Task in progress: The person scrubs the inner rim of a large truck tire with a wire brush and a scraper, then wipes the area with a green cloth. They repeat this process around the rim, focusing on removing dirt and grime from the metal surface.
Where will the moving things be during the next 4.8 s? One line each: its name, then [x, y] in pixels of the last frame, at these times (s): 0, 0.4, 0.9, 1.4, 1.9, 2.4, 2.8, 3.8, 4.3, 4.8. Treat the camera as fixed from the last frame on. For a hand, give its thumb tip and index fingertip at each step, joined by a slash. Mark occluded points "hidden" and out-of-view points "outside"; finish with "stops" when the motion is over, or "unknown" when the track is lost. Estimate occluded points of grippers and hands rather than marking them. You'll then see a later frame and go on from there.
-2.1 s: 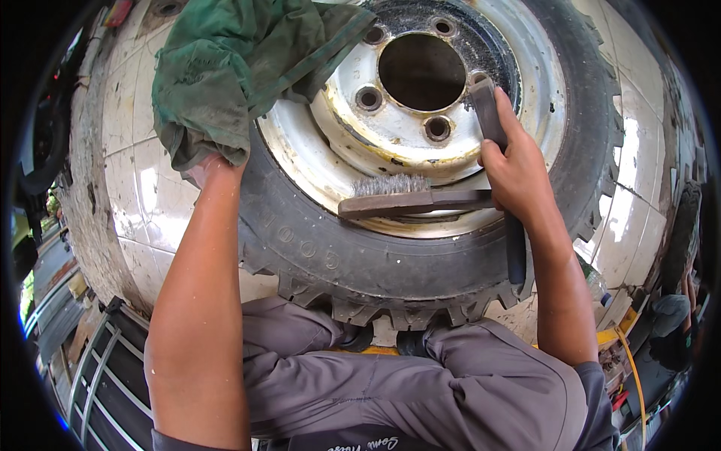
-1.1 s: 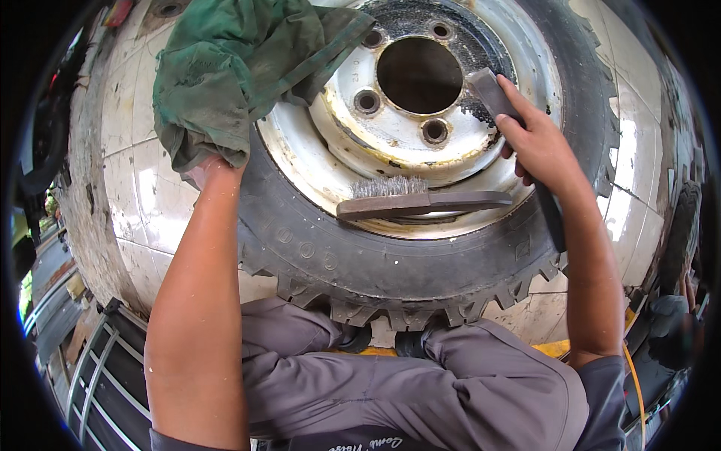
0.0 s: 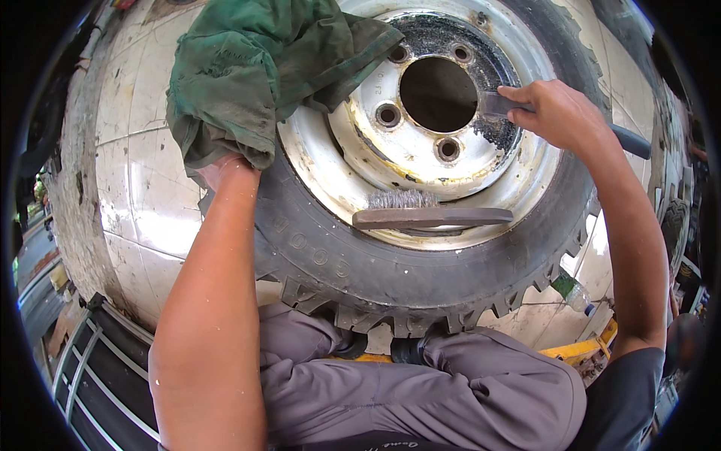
flat metal scraper with blue handle: [567, 121] [547, 155] [556, 158] [531, 169] [555, 164] [534, 156] [551, 164] [509, 197] [515, 194] [517, 185]
left hand: [247, 109]/[225, 86] [245, 108]/[227, 85] [232, 116]/[214, 98] [248, 110]/[224, 94] [233, 118]/[212, 99] [243, 115]/[224, 96] [226, 119]/[210, 101] [234, 120]/[209, 111] [234, 124]/[209, 111] [228, 113]/[206, 95]
right hand: [522, 113]/[509, 89] [514, 124]/[512, 101] [517, 133]/[507, 106] [508, 134]/[508, 110] [519, 134]/[510, 108] [511, 116]/[513, 94] [516, 135]/[515, 108] [495, 142]/[489, 125] [503, 139]/[492, 131] [506, 125]/[500, 109]

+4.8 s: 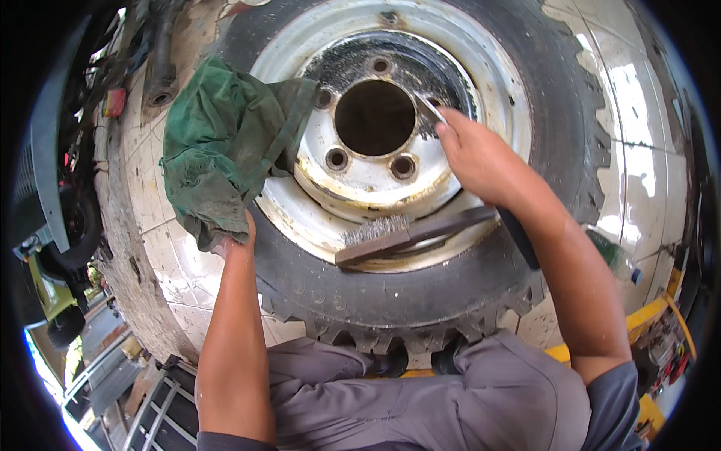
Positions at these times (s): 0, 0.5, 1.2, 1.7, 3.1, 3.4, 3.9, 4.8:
flat metal scraper with blue handle: [486, 178] [491, 179] [490, 148] [497, 137] [495, 112] [478, 90] [481, 82] [489, 76]
left hand: [233, 194]/[211, 186] [240, 197]/[215, 190] [239, 201]/[220, 201] [243, 198]/[220, 190] [246, 198]/[228, 188] [219, 207]/[208, 192] [251, 192]/[225, 185] [215, 211]/[213, 190]
right hand: [443, 123]/[440, 105] [448, 128]/[445, 131] [444, 106]/[439, 109] [449, 103]/[453, 112] [431, 86]/[436, 88] [419, 79]/[428, 84] [418, 78]/[428, 80] [440, 75]/[442, 58]

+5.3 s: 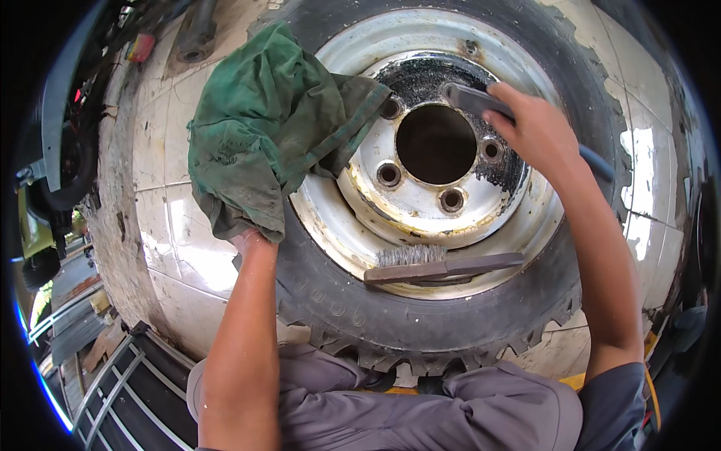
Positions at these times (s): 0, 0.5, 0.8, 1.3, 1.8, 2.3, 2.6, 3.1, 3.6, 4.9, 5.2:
flat metal scraper with blue handle: [534, 124] [545, 138] [547, 139] [550, 123] [536, 114] [548, 125] [546, 127] [549, 145] [543, 157] [546, 119] [543, 111]
left hand: [225, 209]/[231, 184] [255, 180]/[235, 167] [255, 182]/[235, 169] [230, 190]/[235, 169] [225, 193]/[230, 172] [267, 187]/[244, 172] [267, 186]/[246, 172] [246, 194]/[239, 173] [269, 184]/[256, 158] [268, 209]/[251, 186] unknown
right hand: [493, 113]/[497, 96] [500, 117]/[505, 102] [500, 117]/[505, 102] [506, 112]/[507, 90] [494, 108]/[495, 87] [499, 114]/[503, 96] [498, 114]/[500, 94] [501, 124]/[501, 101] [501, 131]/[491, 99] [515, 118]/[477, 98] [514, 114]/[475, 93]

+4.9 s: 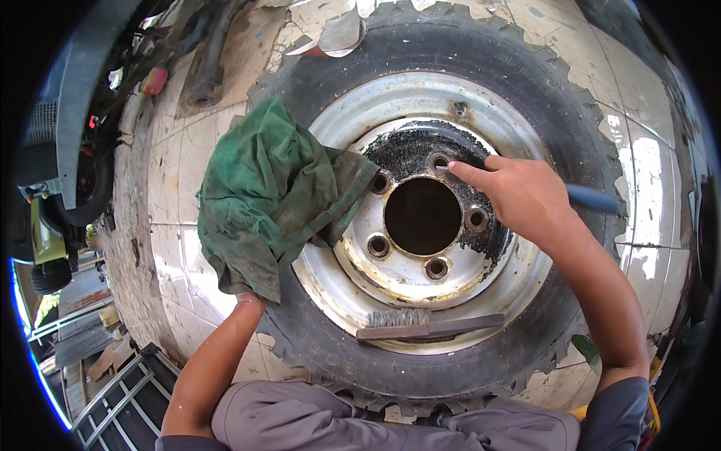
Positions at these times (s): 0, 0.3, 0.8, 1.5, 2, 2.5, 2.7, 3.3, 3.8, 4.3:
flat metal scraper with blue handle: [528, 183] [526, 175] [524, 177] [529, 177] [538, 190] [527, 305] [521, 323] [560, 331] [541, 290] [543, 280]
right hand: [497, 184]/[459, 167] [496, 181]/[457, 163] [495, 181]/[454, 163] [492, 180]/[456, 166] [503, 186]/[472, 161] [508, 280]/[517, 251] [504, 293]/[521, 247] [544, 312]/[551, 291] [521, 281]/[529, 275] [525, 271]/[534, 265]

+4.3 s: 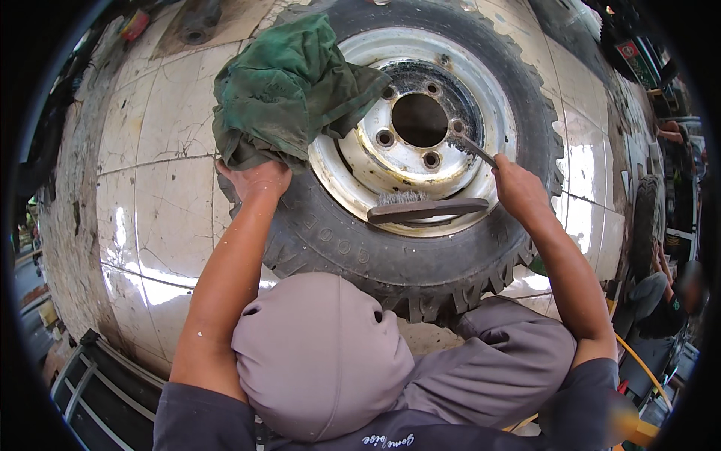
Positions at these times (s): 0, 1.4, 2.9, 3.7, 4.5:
flat metal scraper with blue handle: [510, 176] [508, 191] [511, 190] [515, 191] [517, 195]

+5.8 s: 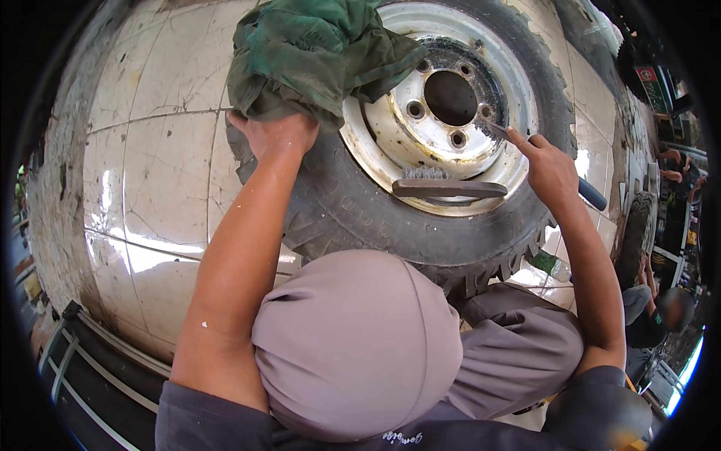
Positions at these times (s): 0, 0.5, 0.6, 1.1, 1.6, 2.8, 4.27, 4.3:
flat metal scraper with blue handle: [545, 161] [544, 160] [545, 161] [546, 161] [550, 157] [559, 145] [539, 103] [541, 103]
right hand: [538, 161]/[510, 136] [537, 161]/[508, 137] [537, 161]/[508, 138] [537, 160]/[508, 139] [535, 153]/[507, 140] [528, 137]/[528, 130] [511, 129]/[517, 123] [511, 129]/[517, 123]

